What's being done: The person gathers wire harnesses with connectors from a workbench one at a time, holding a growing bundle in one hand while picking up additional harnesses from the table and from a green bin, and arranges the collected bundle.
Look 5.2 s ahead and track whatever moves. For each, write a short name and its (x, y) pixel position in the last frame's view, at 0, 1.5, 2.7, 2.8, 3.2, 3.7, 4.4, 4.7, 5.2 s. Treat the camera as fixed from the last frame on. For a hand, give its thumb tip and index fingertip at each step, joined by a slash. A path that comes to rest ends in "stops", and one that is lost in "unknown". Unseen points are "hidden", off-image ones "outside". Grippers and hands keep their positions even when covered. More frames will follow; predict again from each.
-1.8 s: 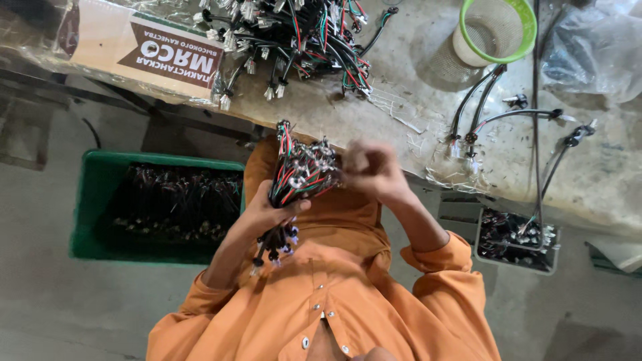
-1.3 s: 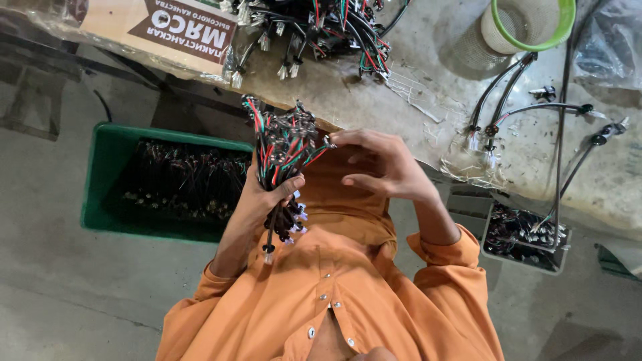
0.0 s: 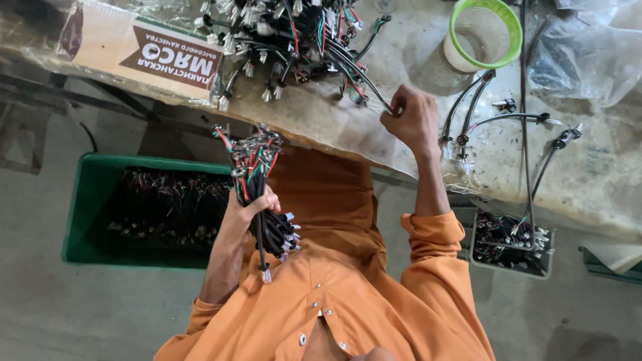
large bundle of wire harnesses: (257, 193) (281, 187) (289, 194) (288, 193) (272, 201) (270, 193) (298, 198) (302, 200) (290, 190)
black wire harness: (361, 78) (307, 196) hidden hidden hidden hidden hidden hidden hidden
black wire harness: (343, 73) (343, 73) (327, 196) (329, 196) hidden hidden hidden hidden hidden
black wire harness: hidden hidden (370, 57) (370, 57) (363, 60) (392, 126) (340, 199) hidden hidden
black wire harness: hidden hidden hidden hidden hidden (391, 56) (391, 56) (386, 55) (449, 96)
left hand: (272, 197)/(269, 199) (297, 203)/(292, 200) (299, 213)/(283, 173) (306, 208)/(303, 186) (285, 209)/(280, 191) (278, 198)/(280, 194) (319, 216)/(315, 197) (310, 195)/(309, 191) (300, 195)/(297, 194)
right hand: (384, 112)/(395, 108) (366, 172)/(367, 170) (358, 194)/(363, 187) (370, 202)/(367, 197) (391, 78)/(388, 65) (405, 161)/(408, 153) (382, 204)/(387, 189) (405, 99)/(419, 77) (495, 131)/(478, 120)

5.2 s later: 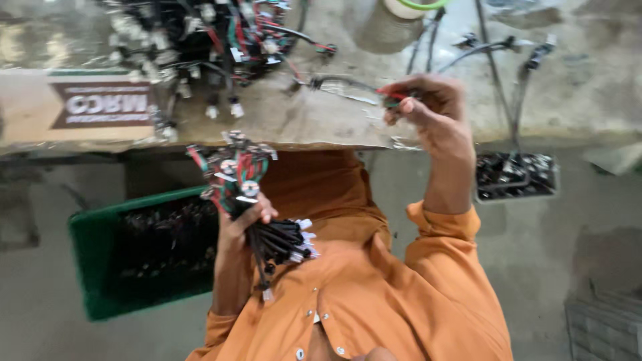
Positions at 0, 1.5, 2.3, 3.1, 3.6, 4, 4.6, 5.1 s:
large bundle of wire harnesses: (251, 204) (227, 188) (219, 200) (208, 261) (206, 267) (203, 255) (173, 237) (283, 215)
black wire harness: (349, 83) (323, 185) hidden hidden hidden hidden hidden hidden
black wire harness: (296, 35) (296, 35) (279, 33) (273, 208) (267, 225) (252, 226) hidden hidden
black wire harness: hidden hidden hidden (284, 45) (284, 45) (284, 45) (322, 30) (305, 199)
left hand: (260, 206)/(259, 204) (276, 201)/(269, 206) (235, 195)/(226, 187) (209, 240)/(210, 226) (203, 248)/(202, 243) (202, 242)/(200, 244) (207, 235)/(191, 229) (291, 237)/(290, 208)
right hand: (407, 99)/(393, 91) (375, 175)/(373, 160) (303, 75)/(301, 44) (305, 172)/(311, 156) (317, 174)/(322, 140) (323, 200)/(320, 154) (380, 53)/(383, 52) (327, 208)/(316, 193)

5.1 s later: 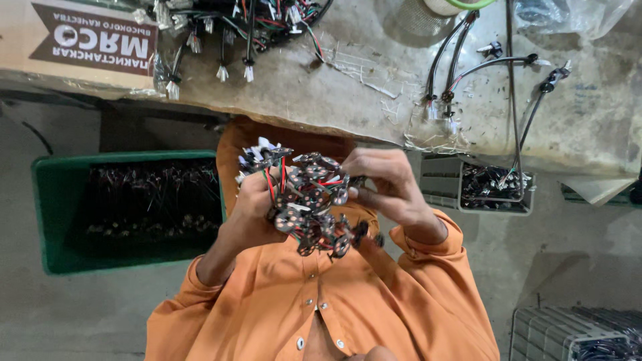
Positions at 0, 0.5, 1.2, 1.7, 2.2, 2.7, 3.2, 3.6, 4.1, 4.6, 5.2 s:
large bundle of wire harnesses: (299, 196) (259, 209) (203, 201) (159, 218) (213, 184) (202, 201) (179, 212) (183, 200) (265, 193) (248, 225) (239, 243)
black wire harness: (326, 185) (312, 196) hidden hidden hidden hidden hidden hidden hidden hidden hidden
black wire harness: outside outside outside (336, 20) (329, 39) (397, 34) (408, 66) (424, 107) (314, 199) (306, 204) (300, 211)
left hand: (302, 219)/(308, 190) (254, 205)/(255, 194) (222, 198)/(226, 192) (190, 217)/(168, 205) (223, 178)/(206, 166) (191, 183)/(192, 182) (208, 204)/(191, 205) (218, 196)/(198, 198) (287, 223)/(279, 200) (265, 252)/(253, 222) (256, 250)/(257, 237)
right hand: (349, 196)/(340, 180) (344, 198)/(344, 184) (392, 75)/(369, 43) (387, 0)/outside (354, 29)/(337, 4) (444, 46)/(451, 48) (487, 99)/(488, 102) (465, 118)/(466, 114) (354, 196)/(344, 195) (361, 213)/(346, 206) (348, 191)/(347, 172)

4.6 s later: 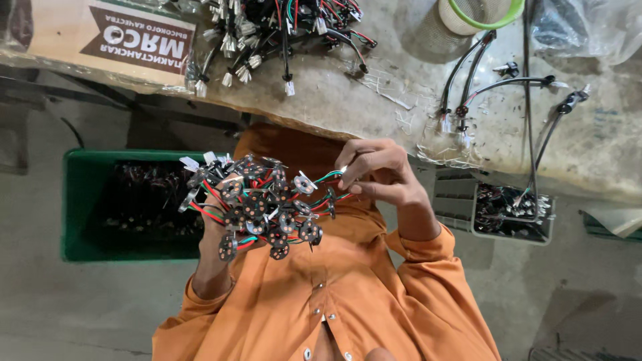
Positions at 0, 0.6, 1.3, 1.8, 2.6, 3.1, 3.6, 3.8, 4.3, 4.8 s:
large bundle of wire harnesses: (256, 203) (246, 224) (97, 237) (133, 279) hidden hidden hidden hidden hidden hidden
pair of black wire harnesses: (347, 40) (347, 40) (347, 40) (347, 40) (347, 40) (347, 40) (347, 40) (356, 35) (381, 158) (326, 140)
left hand: (269, 229)/(261, 200) (262, 233)/(263, 220) (98, 219)/(80, 222) (133, 253)/(135, 259) unknown
right hand: (356, 192)/(343, 185) (346, 172)/(346, 155) (399, 107)/(413, 92) (403, 81)/(422, 67) (396, 72)/(410, 56) (392, 71)/(402, 51) (357, 31)/outside (397, 65)/(405, 59) (425, 165)/(424, 151) (388, 152)/(399, 134)

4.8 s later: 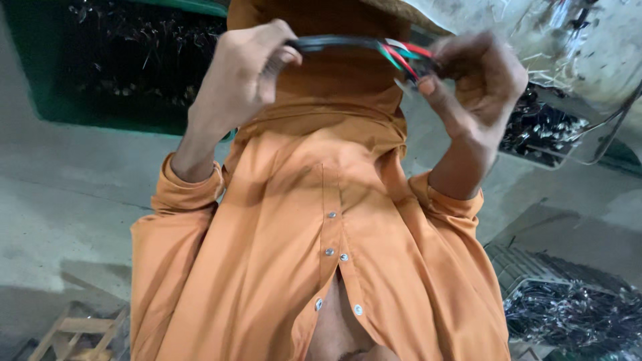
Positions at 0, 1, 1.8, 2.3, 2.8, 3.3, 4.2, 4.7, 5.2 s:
pair of black wire harnesses: (346, 43) (355, 68) (485, 18) (525, 17) (513, 4) outside (353, 46) (313, 35) (322, 63)
left hand: (280, 43)/(279, 46) (291, 77)/(305, 70) (292, 55)/(291, 53) (283, 35)/(280, 33) outside unknown
right hand: (424, 76)/(448, 51) (425, 63)/(425, 58) (580, 84)/(581, 78) (585, 72)/(581, 73) (559, 57)/(567, 52) (553, 59)/(554, 57) (375, 44)/(385, 20) (420, 34)/outside (465, 39)/outside

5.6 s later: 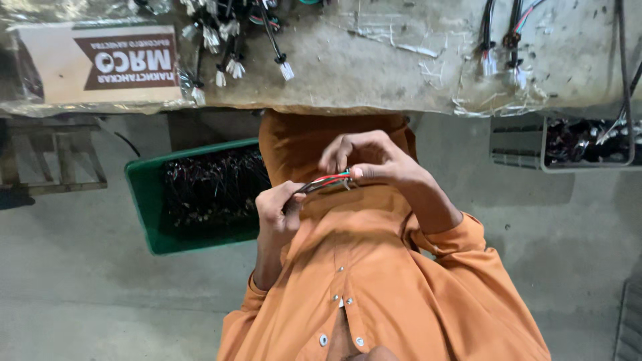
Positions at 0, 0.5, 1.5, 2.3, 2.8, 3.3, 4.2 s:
pair of black wire harnesses: (306, 188) (283, 183) (267, 162) (280, 145) (293, 157) (286, 165) (341, 25)
black wire harness: hidden hidden hidden outside outside outside (382, 39)
left hand: (299, 189)/(303, 189) (272, 183)/(280, 185) (265, 174)/(277, 170) (285, 156)/(295, 155) (295, 163)/(307, 170) (285, 170)/(299, 176) (385, 45)/(360, 20)
right hand: (356, 176)/(345, 171) (343, 153)/(338, 142) (328, 34)/(321, 6) outside outside outside outside

